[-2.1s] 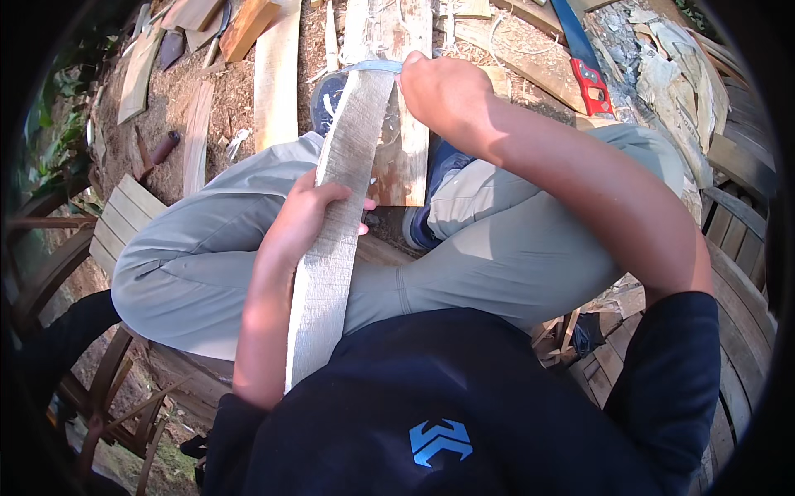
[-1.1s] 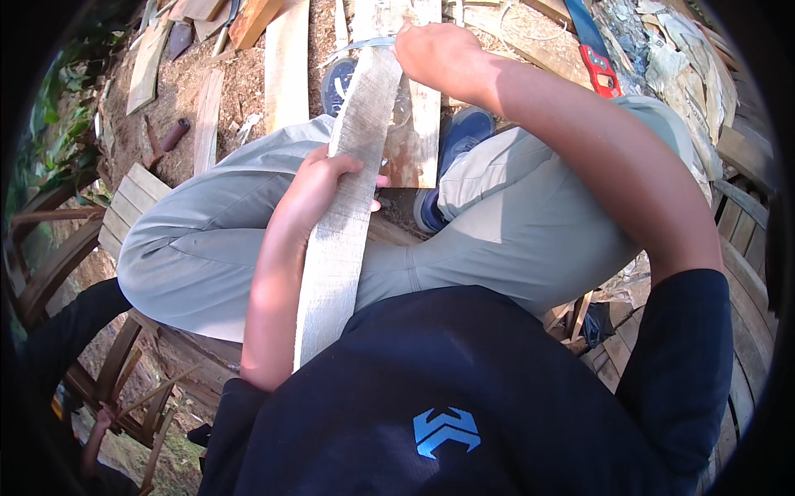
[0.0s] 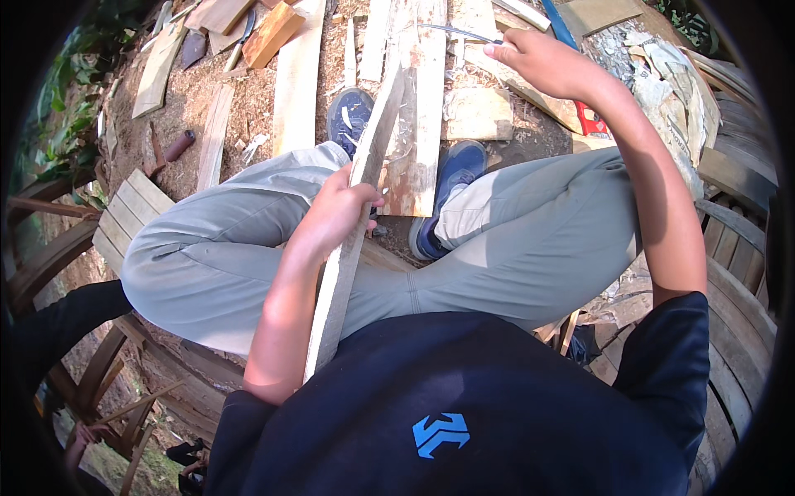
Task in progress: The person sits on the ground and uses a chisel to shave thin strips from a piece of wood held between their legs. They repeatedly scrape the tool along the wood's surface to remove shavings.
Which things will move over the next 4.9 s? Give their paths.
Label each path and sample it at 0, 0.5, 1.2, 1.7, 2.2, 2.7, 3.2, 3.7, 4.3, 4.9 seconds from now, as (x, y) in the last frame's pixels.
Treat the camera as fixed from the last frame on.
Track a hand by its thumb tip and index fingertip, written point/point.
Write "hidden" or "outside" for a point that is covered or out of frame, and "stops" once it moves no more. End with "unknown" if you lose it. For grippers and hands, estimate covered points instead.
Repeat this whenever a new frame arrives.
curved carving knife: (482, 38) (435, 108) (452, 41) (421, 109) (439, 85) (455, 83) (417, 137) (437, 73) (460, 82) (425, 97)
right hand: (489, 48)/(511, 51) (443, 128)/(460, 124) (463, 58)/(472, 57) (431, 128)/(446, 125) (443, 99)/(460, 104) (453, 102)/(470, 104) (426, 155)/(445, 153) (438, 89)/(455, 96) (459, 98)/(474, 103) (436, 114)/(444, 110)

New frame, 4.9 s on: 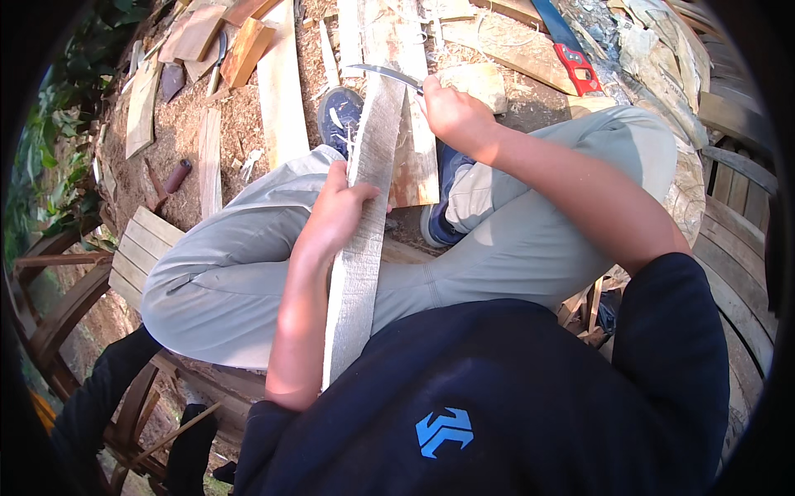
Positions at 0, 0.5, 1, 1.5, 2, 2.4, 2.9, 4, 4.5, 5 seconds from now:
long pale curved wooden plank: (365, 221) (371, 218) (392, 212) (397, 213) (391, 220) (393, 219) (394, 219) (381, 207) (373, 212) (372, 199)
curved carving knife: (412, 83) (418, 97) (464, 33) (455, 59) (454, 94) (470, 42) (481, 50) (456, 34) (430, 60) (443, 31)
left hand: (373, 185)/(365, 171) (379, 187)/(371, 166) (413, 184)/(403, 160) (414, 181)/(405, 157) (410, 182)/(403, 157) (414, 182)/(403, 155) (415, 183)/(405, 155) (407, 188)/(407, 165) (387, 191)/(390, 163) (388, 195)/(387, 160)
right hand: (427, 98)/(434, 93) (430, 112)/(449, 106) (473, 40)/(492, 42) (468, 70)/(489, 69) (466, 99)/(492, 99) (479, 48)/(504, 54) (483, 55)/(507, 54) (463, 39)/(485, 48) (435, 70)/(455, 66) (456, 45)/(467, 46)

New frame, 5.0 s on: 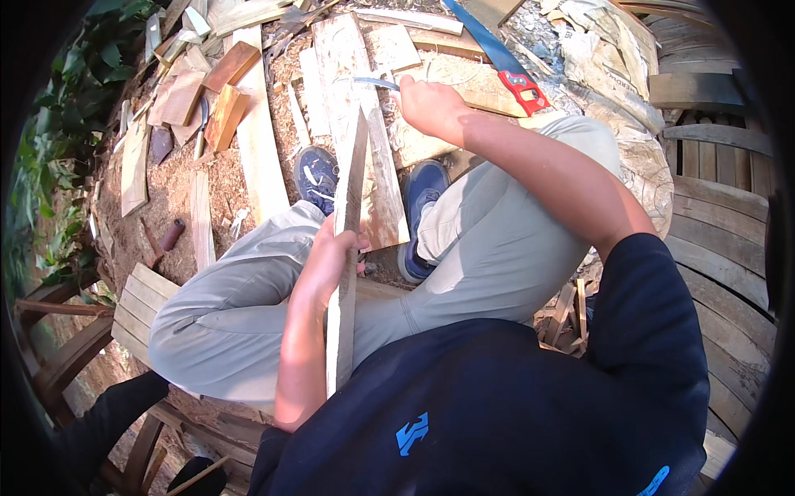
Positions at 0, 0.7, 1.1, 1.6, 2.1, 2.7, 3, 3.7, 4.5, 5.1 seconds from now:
long pale curved wooden plank: (345, 246) (343, 247) (338, 243) (343, 247) (353, 245) (348, 278) (354, 281) (378, 207) (415, 190) (431, 229)
curved carving knife: (391, 86) (381, 111) (398, 66) (400, 102) (397, 52) (383, 47) (373, 175) (467, 77) (481, 64) (505, 91)
slatted wooden panel: (145, 310) (145, 310) (145, 310) (145, 310) (145, 310) (145, 310) (145, 310) (145, 310) (167, 320) (173, 311)
left hand: (357, 240)/(355, 210) (357, 236)/(354, 216) (354, 236)/(351, 212) (357, 235)/(355, 211) (368, 224)/(360, 205) (336, 235)/(313, 191) (338, 250)/(293, 192) (186, 409)/(173, 396) (169, 383)/(171, 384) (172, 355)/(176, 357)
right hand: (403, 97)/(414, 96) (390, 111)/(414, 118) (402, 73)/(420, 87) (401, 108)/(422, 113) (406, 66)/(419, 58) (378, 22)/(399, 49) (359, 134)/(337, 163) (453, 38)/(437, 38) (457, 33)/(450, 40) (478, 55)/(466, 60)

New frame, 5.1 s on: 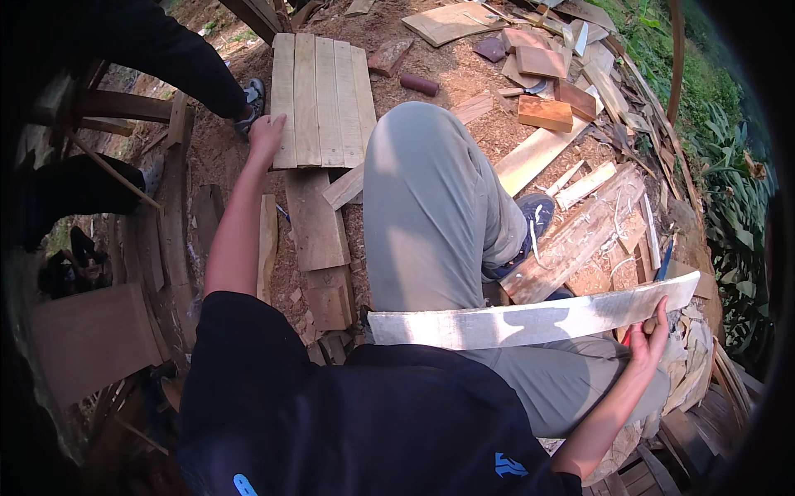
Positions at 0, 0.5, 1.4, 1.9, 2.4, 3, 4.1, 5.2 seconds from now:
long pale curved wooden plank: (534, 324) (541, 310) (542, 317) (542, 314) (539, 300) stops
curved carving knife: (650, 322) (651, 318) (649, 320) (648, 320) (658, 309) stops
slatted wooden panel: (322, 102) (325, 108) (335, 110) (326, 122) (318, 215) (323, 282) (323, 301) (311, 336)
left hand: (283, 115)/(278, 120) (296, 126)/(289, 129) (323, 120)/(309, 114) (305, 129)/(297, 123) (276, 234)/(272, 222) (295, 325)/(287, 306) (279, 280)/(281, 300) (259, 274)/(249, 263)
right hand: (665, 297)/(656, 290) (668, 293)/(659, 286) (666, 293)/(655, 284) (666, 296)/(657, 288) (672, 286)/(662, 280) stops

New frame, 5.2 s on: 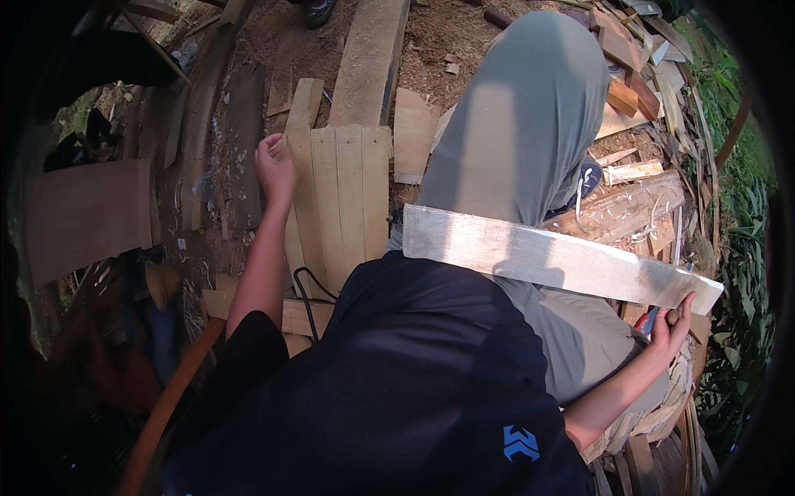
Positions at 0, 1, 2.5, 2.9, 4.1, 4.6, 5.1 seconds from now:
long pale curved wooden plank: (562, 260) (751, 150) hidden (699, 175) hidden hidden (573, 76)
left hand: (289, 147)/(281, 134) (287, 95)/(291, 82) outside outside (632, 67)/(632, 69) unknown

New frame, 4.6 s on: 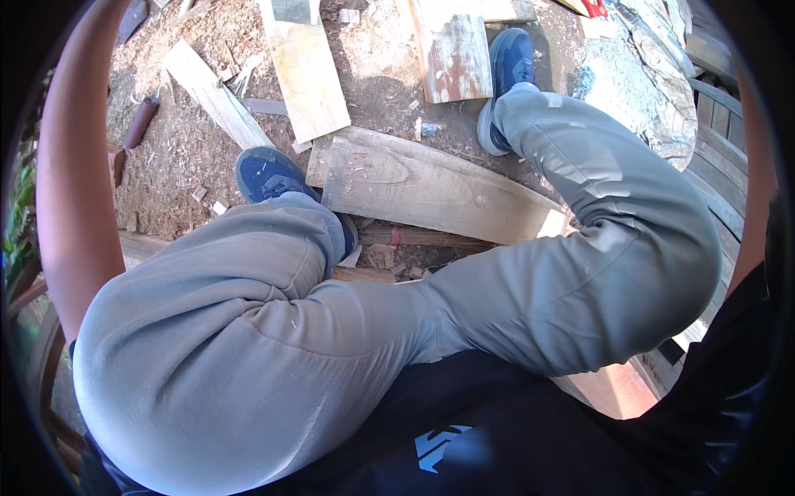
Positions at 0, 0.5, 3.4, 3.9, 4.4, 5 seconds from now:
long pale curved wooden plank: hidden (202, 53) hidden (180, 68) hidden hidden

